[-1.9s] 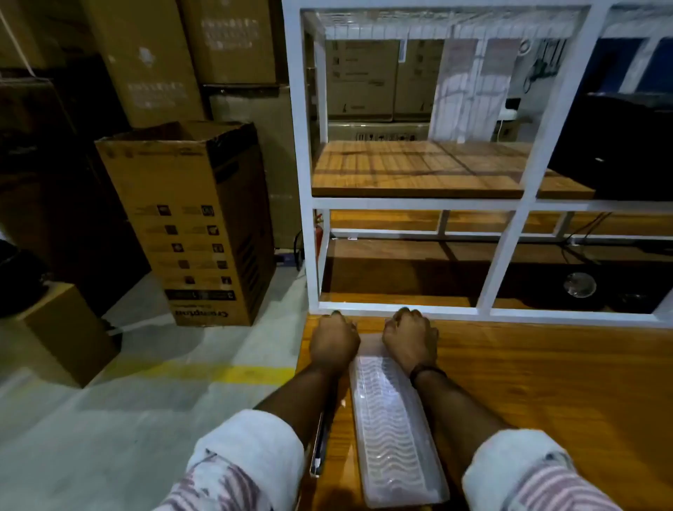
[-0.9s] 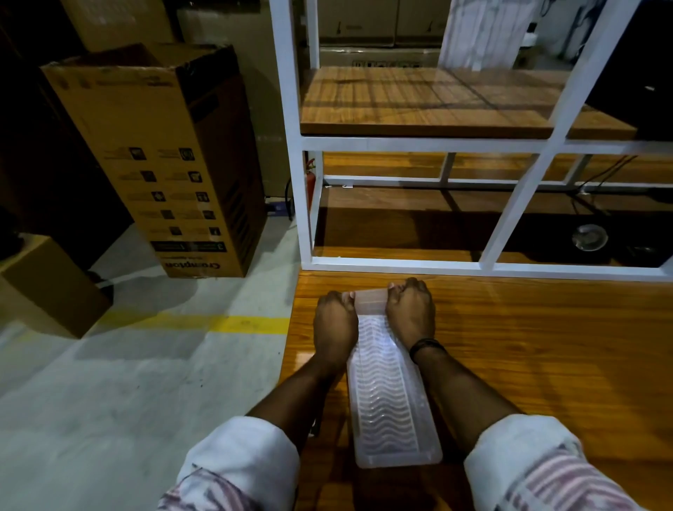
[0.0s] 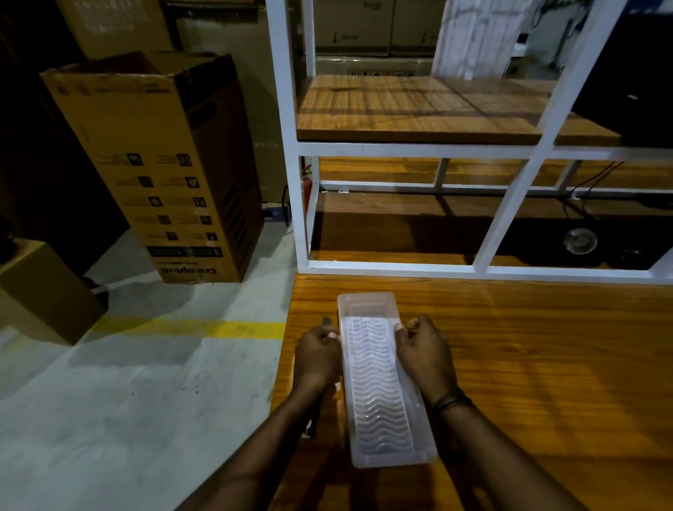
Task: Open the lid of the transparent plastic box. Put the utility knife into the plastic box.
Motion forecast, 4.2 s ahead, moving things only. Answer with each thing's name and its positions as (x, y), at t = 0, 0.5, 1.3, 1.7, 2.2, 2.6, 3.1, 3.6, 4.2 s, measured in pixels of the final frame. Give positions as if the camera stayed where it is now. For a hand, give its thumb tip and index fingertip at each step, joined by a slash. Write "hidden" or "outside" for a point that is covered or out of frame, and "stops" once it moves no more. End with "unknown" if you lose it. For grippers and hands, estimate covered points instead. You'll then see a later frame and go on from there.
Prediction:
transparent plastic box with white wavy insert: (380, 379) (382, 383) (373, 358) (369, 359) (369, 362) (379, 371) (382, 369) (383, 370) (369, 367)
transparent plastic lid: (381, 375) (384, 378) (375, 357) (371, 358) (382, 351) (423, 357) (452, 370) (452, 375) (444, 374)
silver utility knife: (310, 421) (310, 421) (310, 421) (310, 421) (310, 421) (310, 421) (310, 421) (310, 421) (319, 369)
left hand: (335, 336)/(346, 336) (340, 342)/(345, 332) (332, 380)/(351, 366) (332, 377)/(351, 360) (352, 371)/(357, 360) (344, 373)/(357, 367) (342, 373)/(351, 366) (342, 372)/(349, 365) (326, 386)/(301, 374)
right hand: (399, 325)/(408, 330) (402, 329)/(407, 332) (344, 429)/(363, 374) (343, 426)/(364, 376) (369, 390)/(365, 342) (448, 382)/(434, 343) (483, 409)/(476, 374) (476, 417)/(470, 395) (472, 412)/(476, 376)

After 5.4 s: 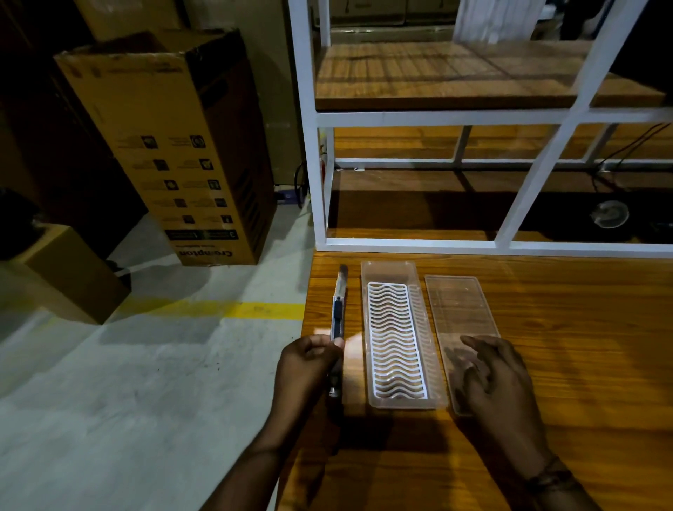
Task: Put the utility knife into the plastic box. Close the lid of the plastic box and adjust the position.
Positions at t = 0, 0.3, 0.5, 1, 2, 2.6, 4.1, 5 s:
silver utility knife: (338, 332) (373, 333) (391, 336) (402, 341) (397, 331) (398, 331) (393, 316) (395, 340)
left hand: (343, 340)/(342, 346) (380, 345)/(373, 349) (393, 355)/(386, 357) (415, 429)/(403, 322) (410, 395)/(397, 320) (414, 394)/(399, 318) (374, 364)/(366, 328) (375, 366)/(369, 335)
right hand: (473, 365)/(459, 341) (419, 327)/(413, 316) (401, 312)/(392, 313) (405, 313)/(398, 316) (395, 340)/(387, 326) (397, 350)/(387, 331) (383, 357)/(392, 336) (449, 364)/(502, 346)

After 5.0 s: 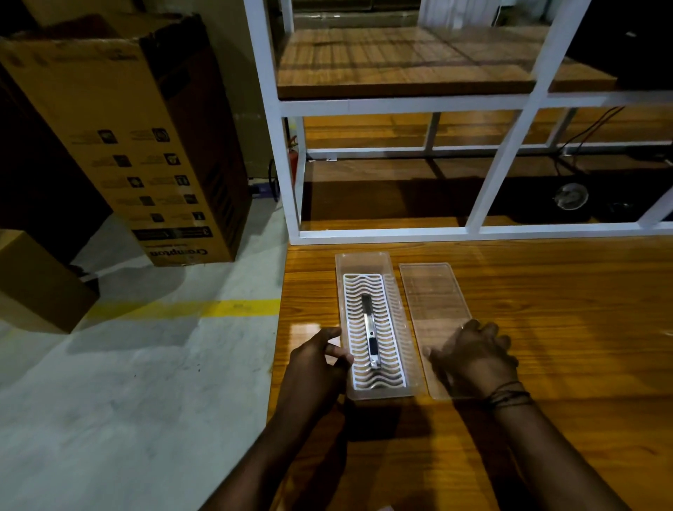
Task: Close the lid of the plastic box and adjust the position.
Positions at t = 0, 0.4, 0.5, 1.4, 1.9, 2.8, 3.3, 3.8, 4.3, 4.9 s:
transparent plastic lid: (443, 326) (436, 322) (426, 313) (371, 321) (371, 322) (372, 321) (372, 321) (372, 322) (371, 328) (370, 328)
left hand: (351, 358)/(345, 327) (352, 355)/(344, 326) (352, 354)/(344, 325) (342, 362)/(345, 325) (356, 360)/(345, 322) (355, 386)/(348, 403) (354, 384)/(347, 396) (348, 341)/(337, 318) (341, 336)/(325, 297) (337, 303)/(329, 271)
right hand: (424, 349)/(474, 328) (437, 330)/(442, 314) (437, 318)/(428, 306) (366, 341)/(377, 305) (364, 348)/(380, 307) (410, 377)/(424, 402) (408, 375)/(425, 398) (403, 329)/(403, 307) (401, 331)/(399, 306) (393, 297)/(395, 275)

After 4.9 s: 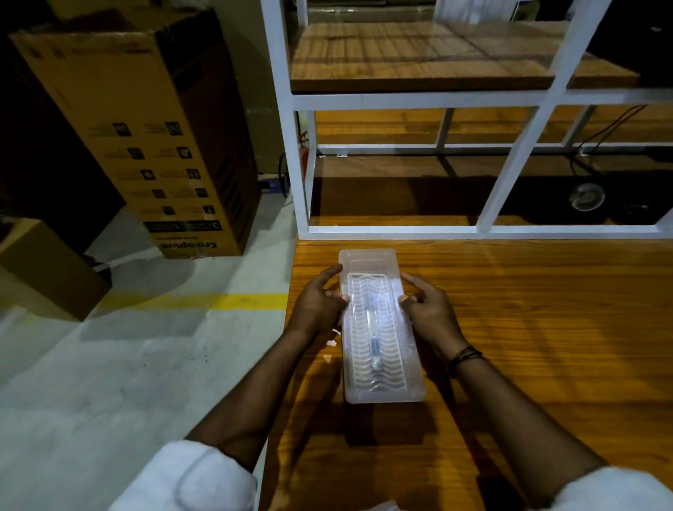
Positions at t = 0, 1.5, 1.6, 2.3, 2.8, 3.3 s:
left hand: (344, 299)/(337, 266) (340, 276)/(342, 245) (335, 275)/(341, 245) (336, 284)/(326, 270) (343, 327)/(341, 318) (338, 339)/(339, 338)
right hand: (401, 294)/(403, 272) (399, 273)/(395, 245) (398, 274)/(394, 244) (403, 288)/(408, 271) (408, 316)/(402, 298) (409, 339)/(410, 318)

